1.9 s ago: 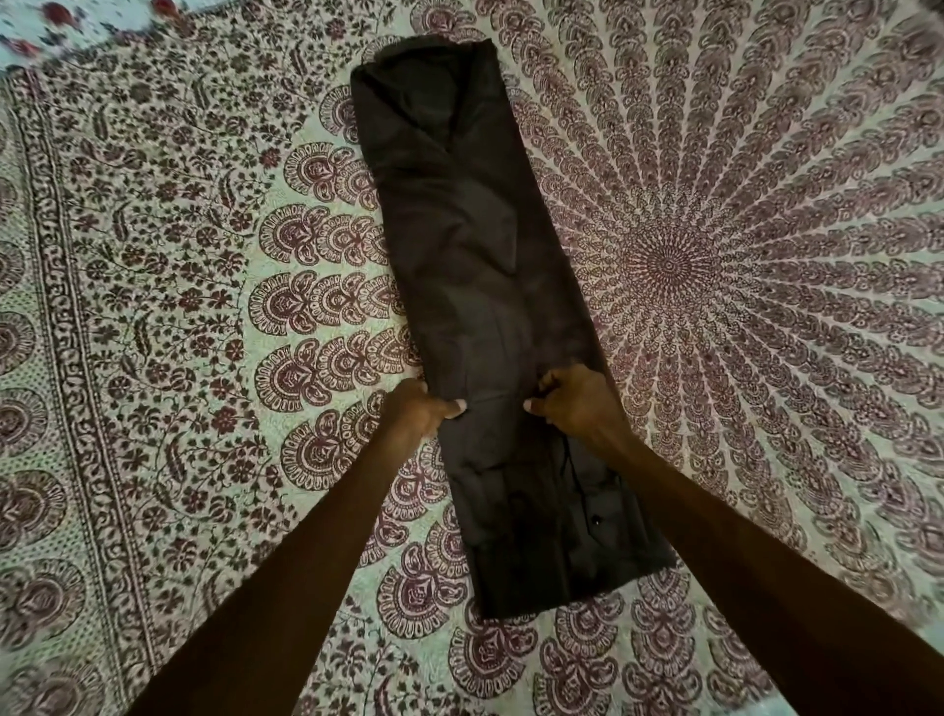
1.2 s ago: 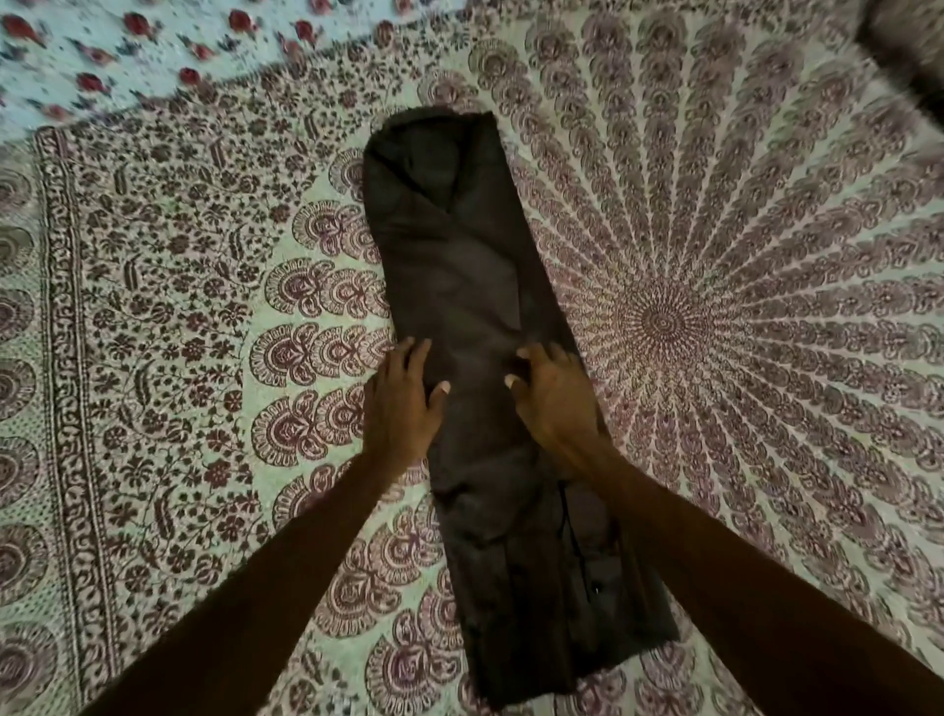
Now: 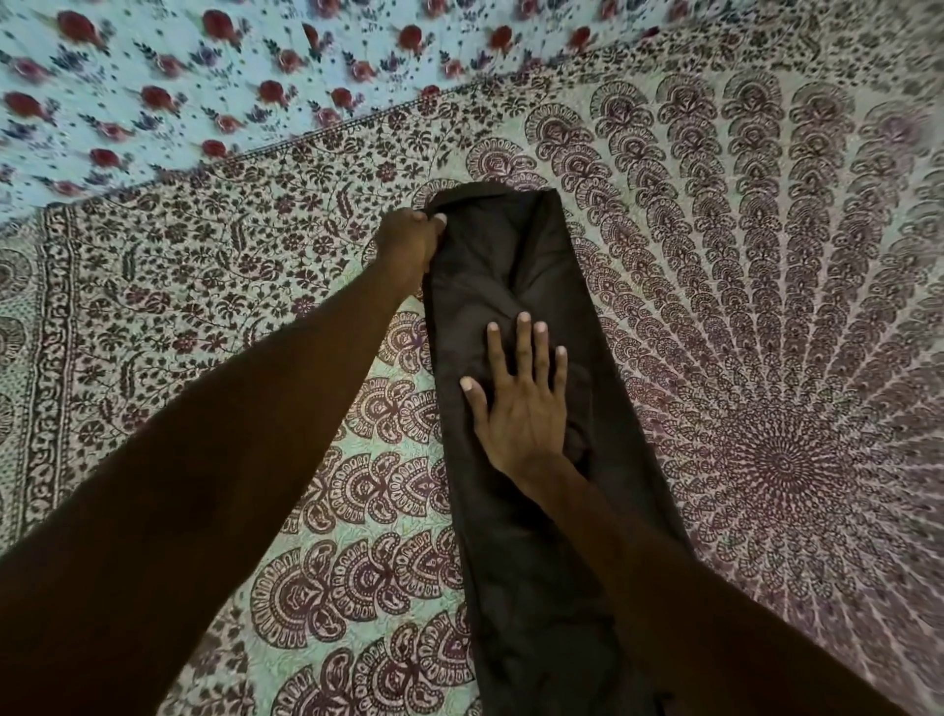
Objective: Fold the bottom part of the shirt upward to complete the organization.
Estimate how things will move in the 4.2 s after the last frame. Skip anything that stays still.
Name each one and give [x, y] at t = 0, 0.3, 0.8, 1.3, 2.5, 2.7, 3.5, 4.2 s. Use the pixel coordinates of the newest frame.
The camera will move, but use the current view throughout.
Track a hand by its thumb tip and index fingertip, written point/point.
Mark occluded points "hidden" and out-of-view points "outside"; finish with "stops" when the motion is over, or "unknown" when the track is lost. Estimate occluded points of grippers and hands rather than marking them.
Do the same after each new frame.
dark brown button-up shirt: [531, 480] [530, 468] [529, 465] [526, 457] [541, 495] [541, 495] [541, 495] [551, 487]
left hand: [443, 217]/[439, 226] [429, 243]/[416, 208] [410, 231]/[424, 230] [411, 239]/[398, 221] [500, 415]/[479, 374] [511, 437]/[483, 391] [565, 629]/[542, 562] outside
right hand: [471, 375]/[501, 327] [463, 362]/[492, 317] [448, 379]/[471, 327] [441, 378]/[467, 330] [541, 472]/[550, 420] [558, 478]/[574, 417] outside/[611, 693] outside

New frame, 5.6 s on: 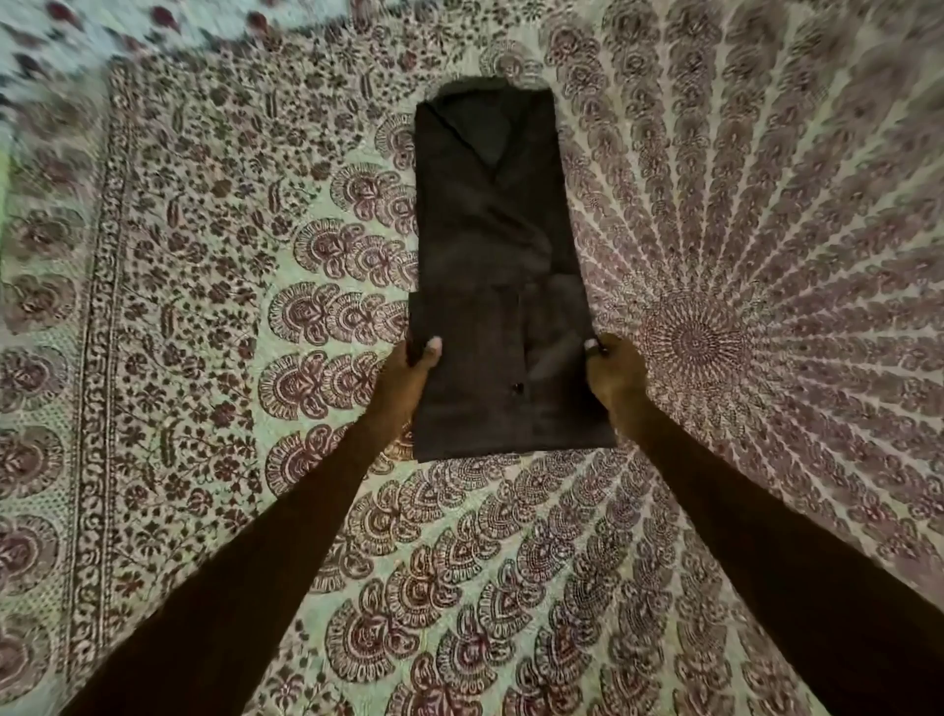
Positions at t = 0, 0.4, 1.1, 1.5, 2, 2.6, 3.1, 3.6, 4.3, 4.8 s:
dark brown button-up shirt: [501, 281] [504, 277] [496, 272] [496, 275] [497, 277] [488, 183] [493, 182] [494, 184] stops
left hand: [445, 340]/[441, 345] [428, 321]/[428, 348] [414, 287]/[414, 314] [403, 326]/[451, 297] [421, 322]/[427, 318] [401, 166]/[414, 185] [419, 163]/[415, 174] [420, 204]/[418, 215] [414, 189]/[414, 201] [437, 180]/[422, 206]
right hand: [590, 341]/[585, 354] [601, 323]/[597, 340] [582, 277]/[585, 288] [597, 325]/[560, 279] [606, 327]/[577, 313] [573, 157]/[558, 158] [567, 148]/[574, 167] [561, 180]/[576, 193] [555, 189]/[571, 193] [546, 172]/[570, 191]

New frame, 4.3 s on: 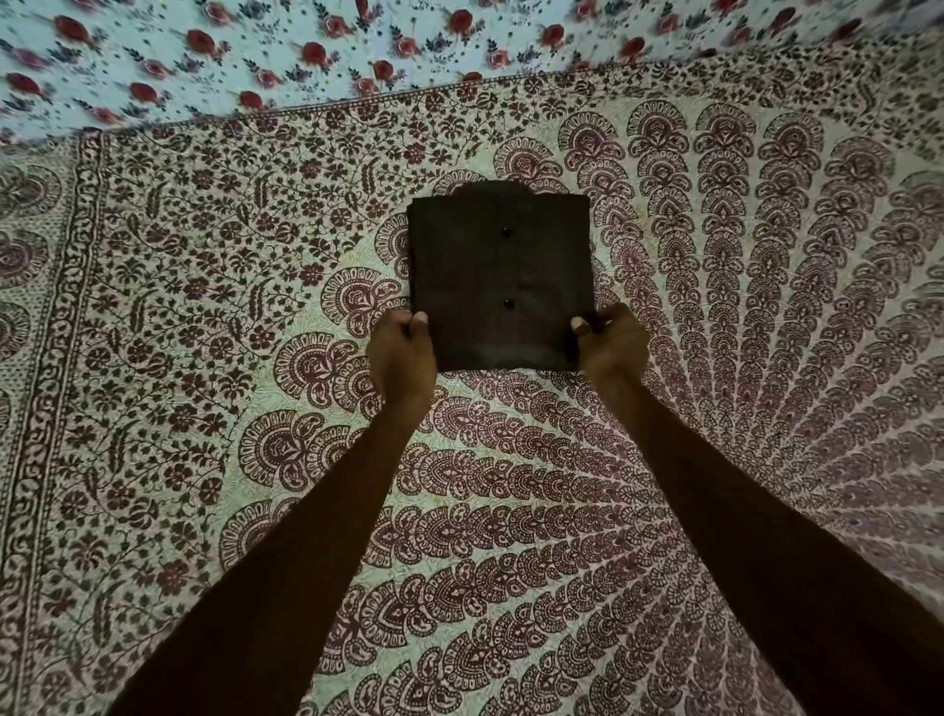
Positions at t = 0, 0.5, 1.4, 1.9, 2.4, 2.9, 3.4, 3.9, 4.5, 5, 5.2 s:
dark brown button-up shirt: [501, 279] [500, 279] [621, 601] [533, 651] [521, 660] [494, 682] [490, 682] [492, 698] [494, 702] [492, 690] [491, 690]
left hand: [417, 316]/[417, 325] [443, 299]/[424, 318] [467, 614]/[464, 601] [410, 638]/[414, 620] [444, 669]/[424, 666] outside outside outside outside outside outside
right hand: [577, 319]/[593, 322] [567, 300]/[591, 315] [658, 642]/[653, 569] outside/[450, 684] [671, 691]/[674, 674] outside outside outside outside outside outside

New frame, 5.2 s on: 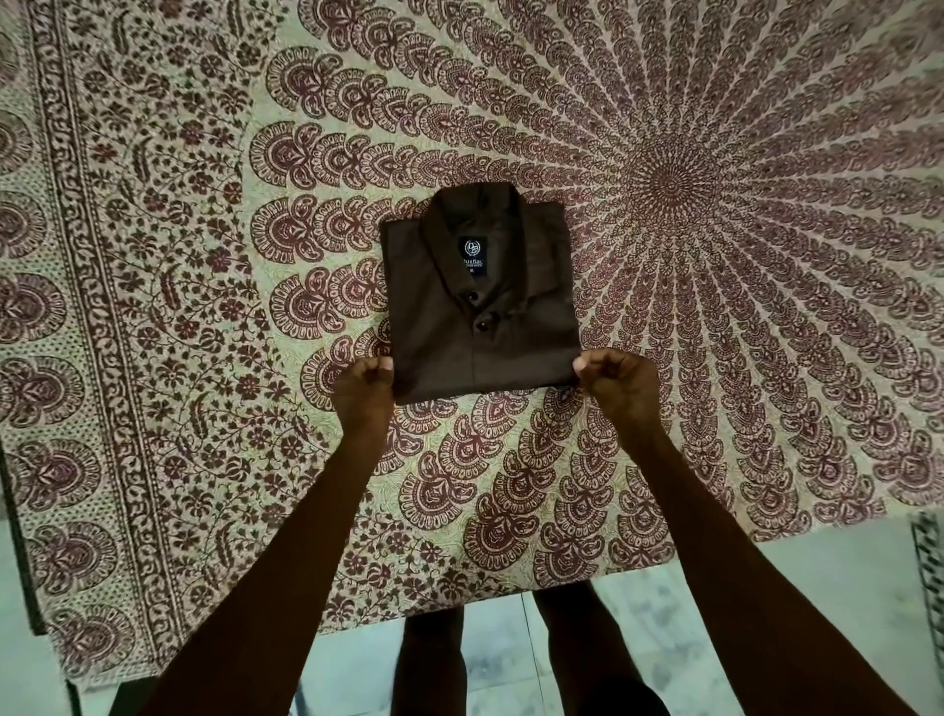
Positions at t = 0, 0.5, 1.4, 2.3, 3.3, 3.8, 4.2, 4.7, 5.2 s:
dark brown button-up shirt: [479, 298] [479, 300] [484, 293] [483, 293] [478, 292] [478, 299] [480, 298] [480, 279] [478, 275]
left hand: [384, 358]/[385, 366] [399, 360]/[407, 370] [398, 346]/[396, 355] [392, 333]/[391, 346] [387, 279]/[385, 292] [388, 299]/[382, 312] [384, 261]/[383, 278] [377, 215]/[376, 224] [375, 208]/[354, 200]
right hand: [577, 365]/[578, 362] [574, 352]/[569, 362] [595, 329]/[585, 348] [591, 316]/[583, 332] [563, 274]/[564, 286] [554, 296]/[551, 317] [574, 264]/[566, 285] [574, 206]/[569, 219] [570, 192]/[578, 187]

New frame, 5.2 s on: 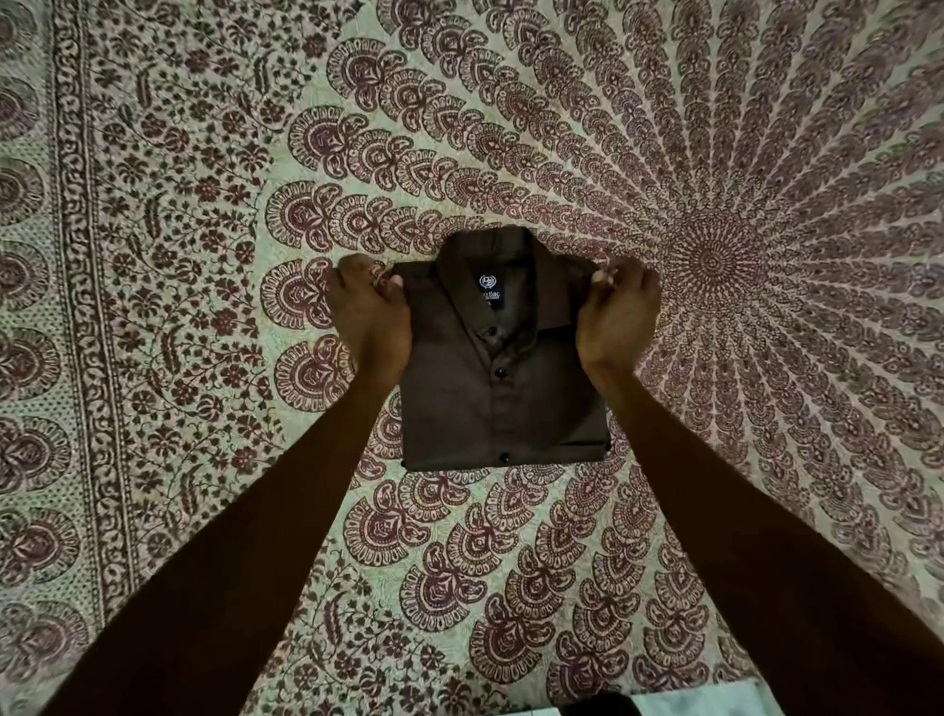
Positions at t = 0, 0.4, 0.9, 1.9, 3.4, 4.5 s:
left hand: [394, 281]/[371, 270] [489, 399]/[459, 350] [408, 412]/[406, 418] [407, 420]/[410, 437] [402, 457]/[392, 458] [435, 366]/[419, 378]
right hand: [605, 273]/[613, 267] [554, 372]/[580, 331] [586, 431]/[596, 428] [586, 430]/[589, 448] [594, 453]/[603, 458] [574, 348]/[575, 360]

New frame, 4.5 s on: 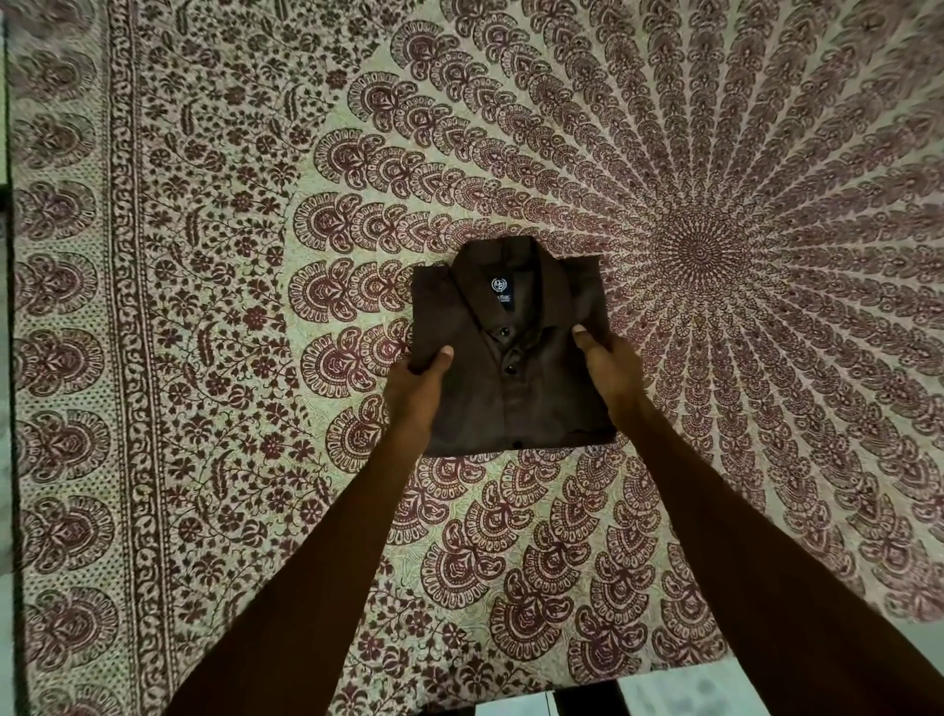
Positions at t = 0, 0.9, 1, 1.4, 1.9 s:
dark brown button-up shirt: [512, 351] [219, 632] [166, 647] [128, 654] [99, 675]
left hand: [449, 347]/[434, 363] [133, 624]/[141, 616] [79, 640]/[91, 628] [40, 655]/[59, 633] [83, 705]/[49, 649]
right hand: [577, 327]/[578, 342] [276, 587]/[323, 532] [216, 609]/[269, 547] [188, 623]/[236, 582] [139, 686]/[191, 627]

